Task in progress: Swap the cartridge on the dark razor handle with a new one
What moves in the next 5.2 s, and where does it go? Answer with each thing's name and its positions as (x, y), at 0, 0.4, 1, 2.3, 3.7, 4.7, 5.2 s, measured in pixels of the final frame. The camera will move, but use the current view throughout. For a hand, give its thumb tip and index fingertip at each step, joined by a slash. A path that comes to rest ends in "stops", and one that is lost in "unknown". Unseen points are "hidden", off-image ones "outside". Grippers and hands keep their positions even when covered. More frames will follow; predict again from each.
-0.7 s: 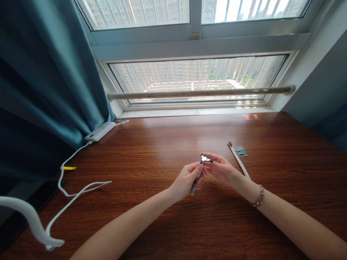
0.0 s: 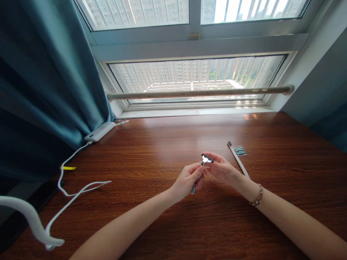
dark-handled razor with green cartridge: (200, 173) (200, 173) (200, 174) (200, 174) (194, 176) (192, 174) (192, 173)
clear pack of razor cartridges: (240, 151) (240, 151) (240, 151) (240, 151) (261, 146) (282, 149) (286, 151)
left hand: (203, 167)/(205, 176) (203, 166)/(206, 176) (204, 167)/(205, 177) (203, 167)/(204, 176) (198, 163)/(199, 171) (197, 161)/(199, 170) (197, 160)/(202, 168)
right hand: (211, 164)/(204, 154) (212, 164)/(205, 154) (212, 166)/(205, 155) (210, 167)/(204, 157) (265, 150)/(265, 134) (283, 152)/(291, 133) (238, 168)/(237, 160)

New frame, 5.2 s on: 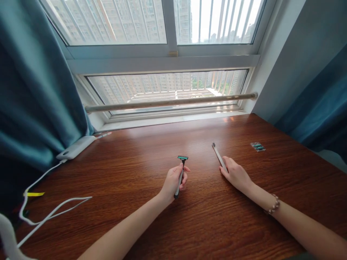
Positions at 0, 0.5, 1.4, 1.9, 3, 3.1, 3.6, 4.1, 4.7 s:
dark-handled razor with green cartridge: (180, 177) (182, 177) (181, 178) (181, 178) (241, 144) (244, 145) stops
white toothbrush: (220, 158) (231, 149) (253, 149) (253, 149) (249, 145) (250, 146) stops
left hand: (184, 164)/(189, 171) (185, 165)/(190, 171) (185, 166)/(189, 172) (185, 165)/(189, 172) (240, 144)/(240, 144) (245, 147)/(245, 145) (262, 161)/(260, 155) (264, 164)/(259, 153) (263, 164)/(257, 151)
right hand: (222, 167)/(221, 160) (236, 158)/(234, 153) (258, 157)/(257, 153) (258, 157)/(258, 154) (245, 154)/(244, 155) (248, 154)/(247, 156) (251, 156)/(252, 158) stops

